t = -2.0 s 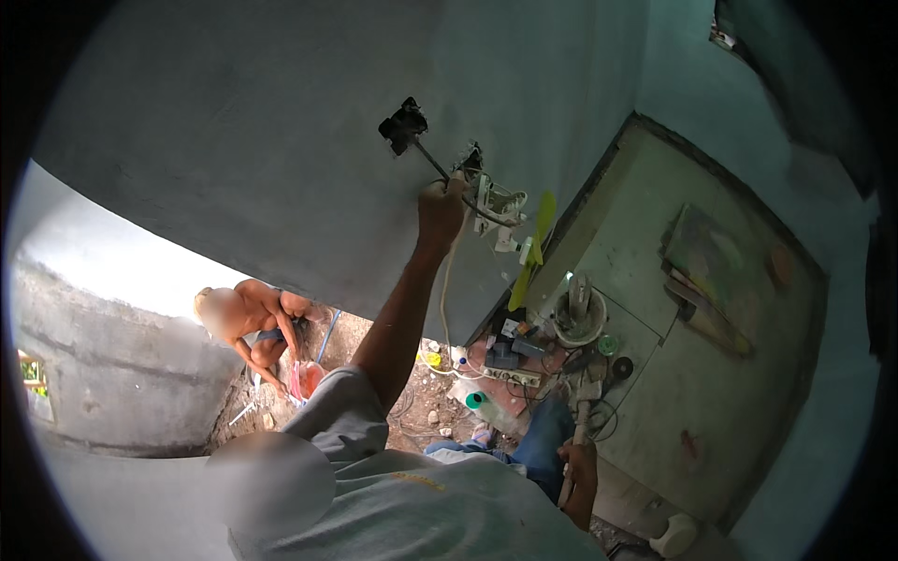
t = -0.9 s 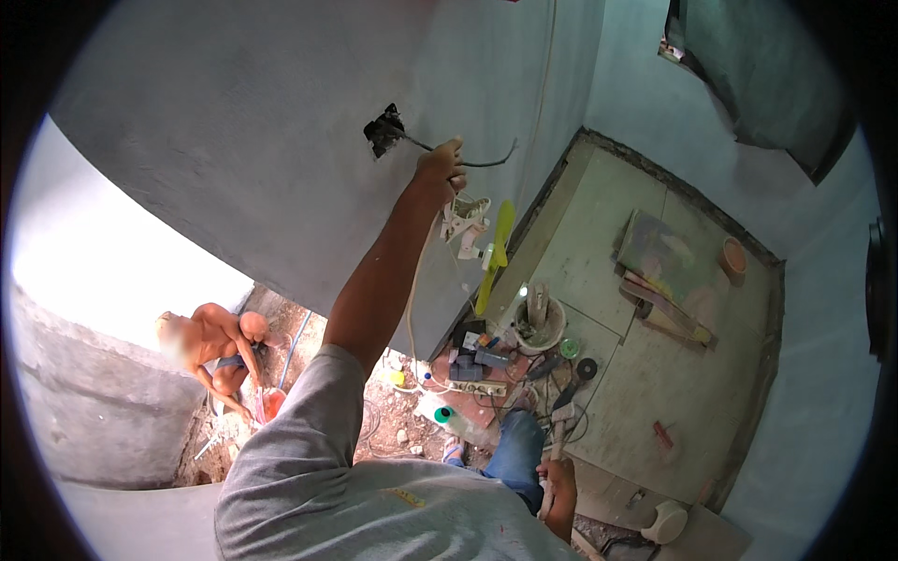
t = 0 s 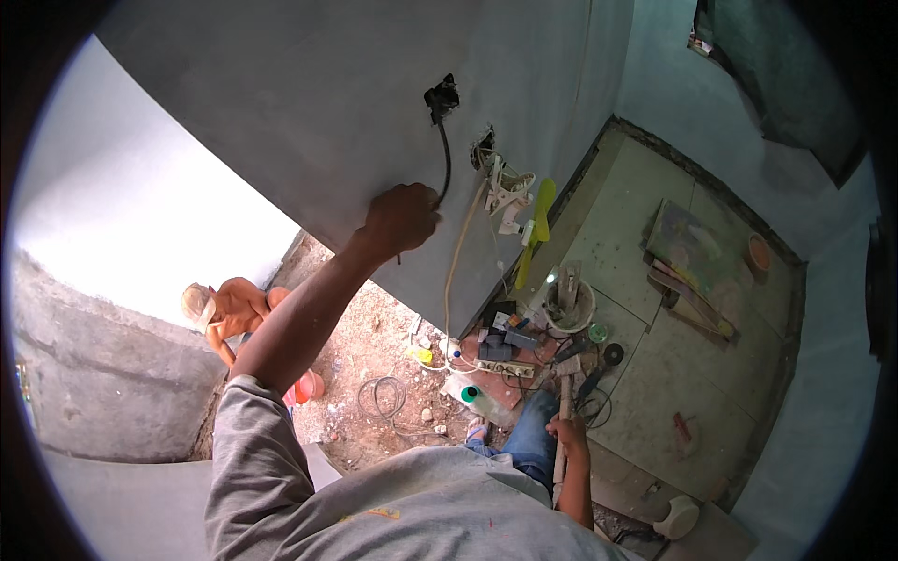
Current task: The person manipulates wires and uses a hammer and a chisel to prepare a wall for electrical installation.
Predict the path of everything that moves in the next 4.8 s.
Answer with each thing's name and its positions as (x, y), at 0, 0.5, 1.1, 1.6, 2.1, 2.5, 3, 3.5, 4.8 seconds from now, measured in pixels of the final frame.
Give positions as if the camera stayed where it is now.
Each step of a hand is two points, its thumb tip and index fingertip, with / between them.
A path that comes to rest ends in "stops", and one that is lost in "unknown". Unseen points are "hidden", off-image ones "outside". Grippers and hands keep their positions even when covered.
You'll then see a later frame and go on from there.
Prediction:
wooden-handled hammer: (565, 401) (582, 290) (539, 139) (513, 110) (474, 85) (460, 71) (483, 78) (465, 84) (491, 84)
black electrical cable: (443, 191) (493, 147) (494, 148) (481, 146) (455, 121) (446, 113) (452, 104) (446, 110) (469, 99)
left hand: (435, 214)/(428, 208) (497, 153)/(509, 168) (499, 141)/(521, 142) (455, 135)/(465, 135) (448, 110)/(453, 120) (438, 118)/(446, 118) (439, 110)/(451, 110) (441, 109)/(446, 118) (452, 110)/(450, 105)
right hand: (550, 425)/(553, 425) (558, 277)/(560, 279) (508, 137)/(514, 137) (490, 112)/(484, 118) (449, 85)/(457, 86) (444, 73)/(453, 78) (462, 78)/(455, 79) (443, 90)/(447, 93) (468, 64)/(468, 75)

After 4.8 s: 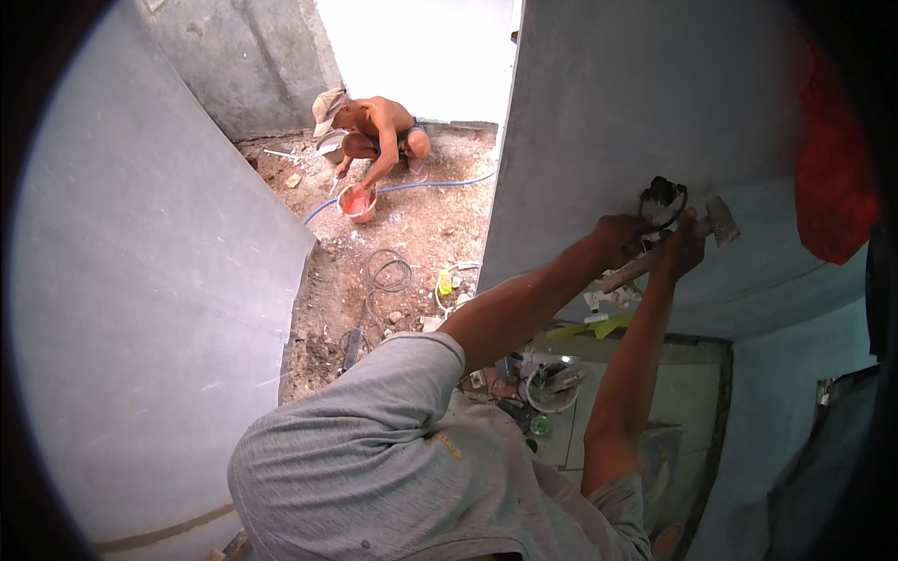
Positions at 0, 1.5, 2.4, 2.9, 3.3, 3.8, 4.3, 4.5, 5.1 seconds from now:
wooden-handled hammer: (683, 238) (686, 288) (672, 250) (628, 261) (622, 266) (653, 248) (650, 243) (656, 244) (671, 229)
black electrical cable: (659, 226) (637, 261) (650, 221) (666, 223) (672, 218) (662, 198) (651, 198) (659, 194) (661, 192)
left hand: (641, 217)/(646, 212) (636, 224)/(632, 223) (642, 198)/(638, 195) (650, 216)/(663, 211) (651, 227)/(660, 214) (651, 204)/(647, 204) (642, 190)/(628, 193) (655, 186)/(638, 194) (653, 191)/(646, 198)
right hand: (688, 208)/(680, 212) (676, 263)/(678, 255) (663, 224)/(659, 221) (654, 218)/(648, 214) (650, 218)/(644, 212) (649, 216)/(652, 211) (635, 220)/(642, 214) (647, 217)/(648, 219) (663, 199)/(658, 201)

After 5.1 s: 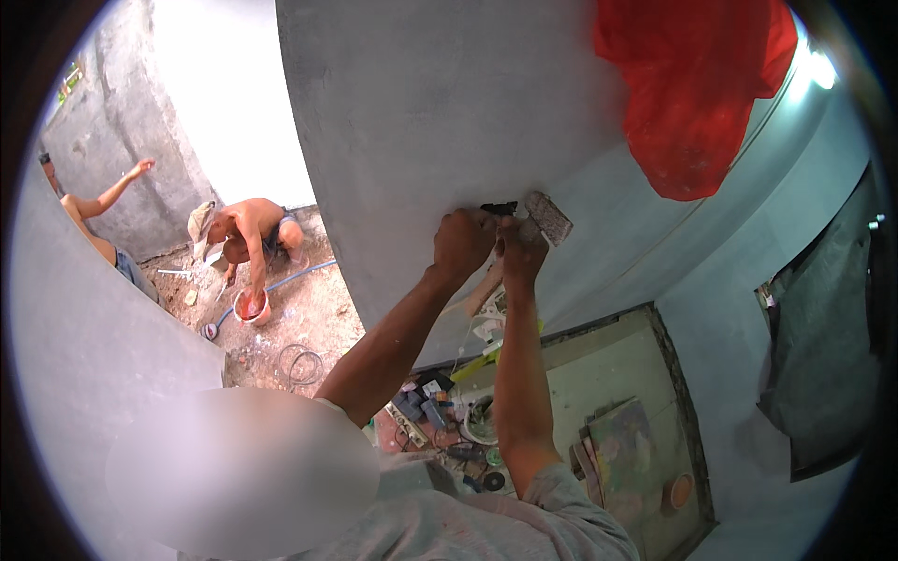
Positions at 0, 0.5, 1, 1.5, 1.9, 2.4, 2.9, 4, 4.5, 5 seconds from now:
wooden-handled hammer: (523, 244) (516, 246) (527, 248) (518, 241) (519, 249) (517, 256) (509, 416) (513, 380) (524, 385) (532, 384)
black electrical cable: (501, 215) (493, 220) (493, 225) (488, 222) (484, 224) (483, 227) hidden hidden hidden hidden
steel nail: hidden hidden hidden hidden hidden hidden (437, 380) (499, 353) (508, 359) (518, 357)
left hand: (489, 218)/(486, 226) (484, 225)/(483, 223) (490, 235)/(492, 228) (482, 241)/(485, 226) (481, 245)/(486, 232) (478, 242)/(477, 239) (434, 364)/(440, 371) (500, 339)/(506, 338) (501, 273)/(503, 280) (495, 265)/(497, 279)
right hand: (506, 220)/(502, 223) (505, 219)/(498, 227) (500, 226)/(506, 239) (497, 221)/(516, 233) (490, 222)/(514, 233) (491, 230)/(507, 248) (506, 390)/(506, 397) (494, 367)/(491, 363) (513, 367)/(504, 370) (518, 369)/(513, 373)

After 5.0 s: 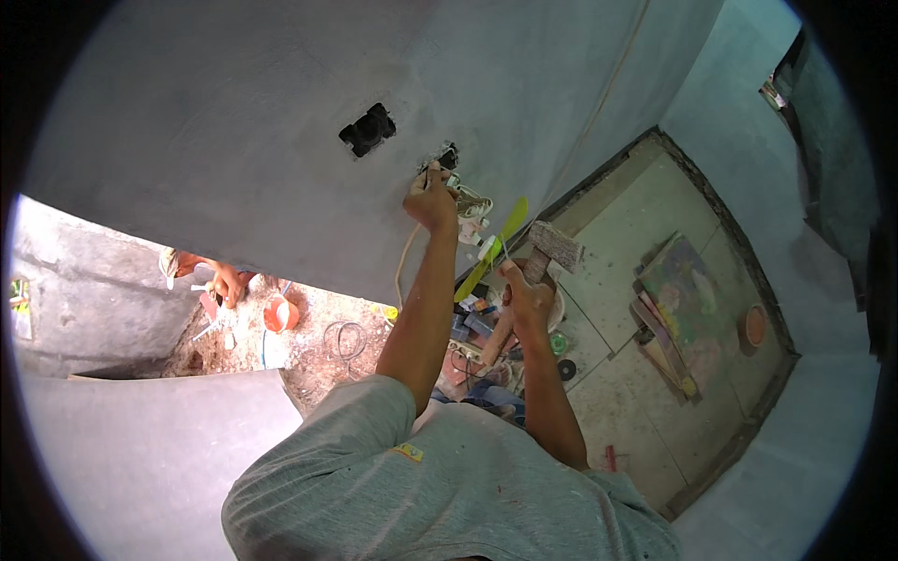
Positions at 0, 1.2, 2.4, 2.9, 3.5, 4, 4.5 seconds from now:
wooden-handled hammer: (533, 275) (499, 210) (545, 220) (529, 214) (494, 176) (490, 174) (488, 164)
steel nail: (504, 250) (472, 187) (506, 204) (490, 199) (456, 159) (456, 157) (450, 163)
left hand: (434, 161)/(446, 175) (460, 167)/(465, 172) (441, 166)/(452, 183) (433, 161)/(443, 176) (435, 159)/(448, 173) (437, 162)/(448, 163) (442, 166)/(450, 170)
right hand: (508, 264)/(507, 270) (474, 196)/(473, 204) (513, 213)/(518, 216) (496, 207)/(500, 207) (462, 166)/(464, 166) stops

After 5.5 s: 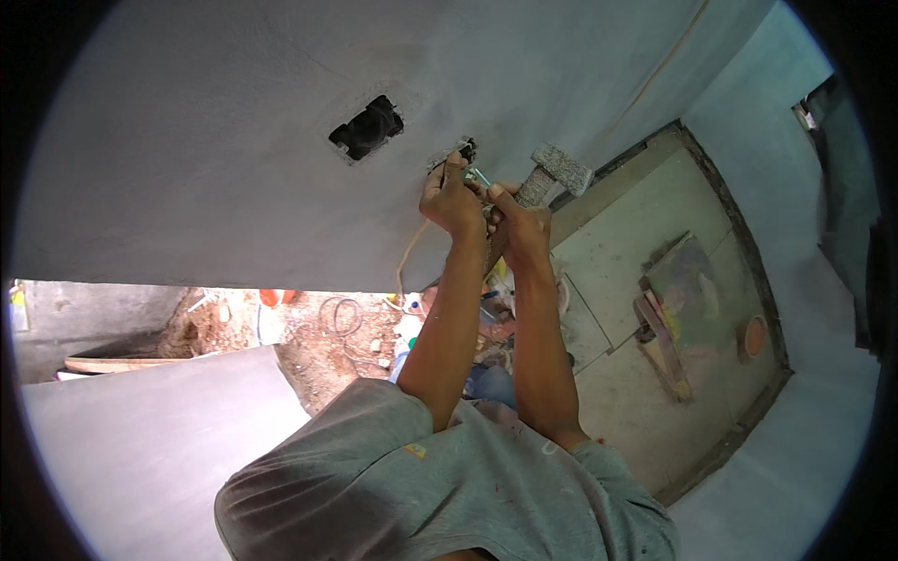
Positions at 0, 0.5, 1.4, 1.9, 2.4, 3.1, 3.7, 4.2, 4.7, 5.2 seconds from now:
wooden-handled hammer: (530, 201) (516, 191) (529, 223) (509, 250) (436, 237) (450, 227) (437, 210) (457, 224) (445, 212) (442, 213)
steel nail: (481, 177) (472, 157) (486, 200) hidden hidden hidden hidden hidden hidden hidden
left hand: (453, 154)/(457, 160) (462, 159)/(475, 163) (475, 212)/(485, 215) (448, 205)/(443, 204) (469, 130)/(498, 111) (483, 126)/(498, 105) (488, 124)/(500, 108) (484, 123)/(497, 106) (490, 122)/(504, 106) (491, 127)/(502, 111)
right hand: (494, 191)/(494, 187) (476, 173)/(476, 171) (490, 216)/(495, 218) (492, 239)/(487, 253) (423, 240)/(420, 243) (432, 228)/(430, 228) (423, 216)/(431, 213) (436, 228)/(445, 222) (434, 225)/(449, 214) (427, 223)/(441, 211)

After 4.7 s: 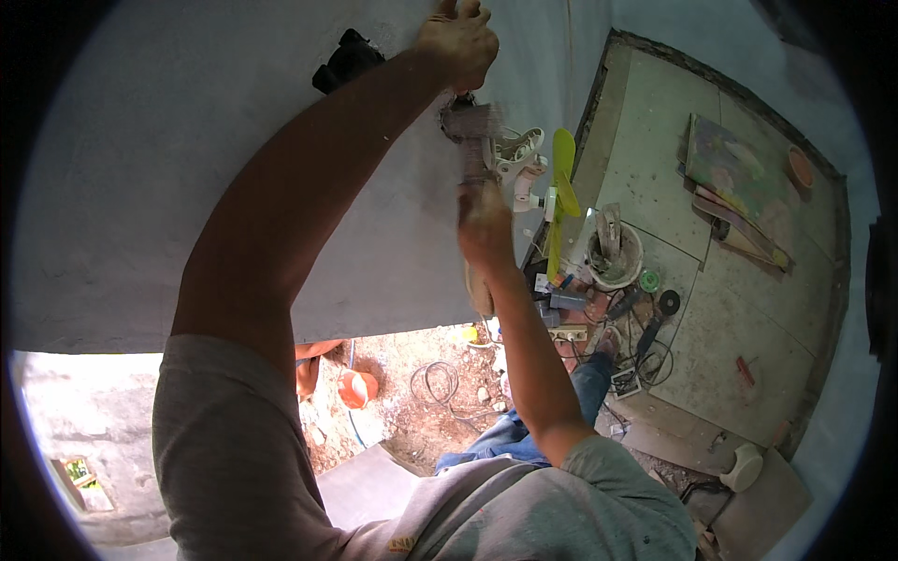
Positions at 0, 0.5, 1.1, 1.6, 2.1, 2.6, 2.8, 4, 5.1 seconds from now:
wooden-handled hammer: (474, 173) (473, 173) (469, 172) (473, 171) (472, 161) (475, 172) (470, 173) (595, 287) (586, 277)
left hand: (462, 65)/(464, 49) (465, 68)/(466, 54) (457, 69)/(468, 52) (454, 73)/(468, 51) (457, 70)/(469, 51) (458, 67)/(469, 52) (458, 65)/(471, 51) (470, 95)/(473, 97) (485, 107)/(489, 105)
right hand: (472, 189)/(480, 175) (463, 190)/(471, 175) (460, 189)/(466, 176) (465, 190)/(470, 179) (464, 178)/(470, 173) (461, 191)/(469, 182) (457, 189)/(467, 181) (588, 294)/(586, 296) (575, 292)/(573, 289)

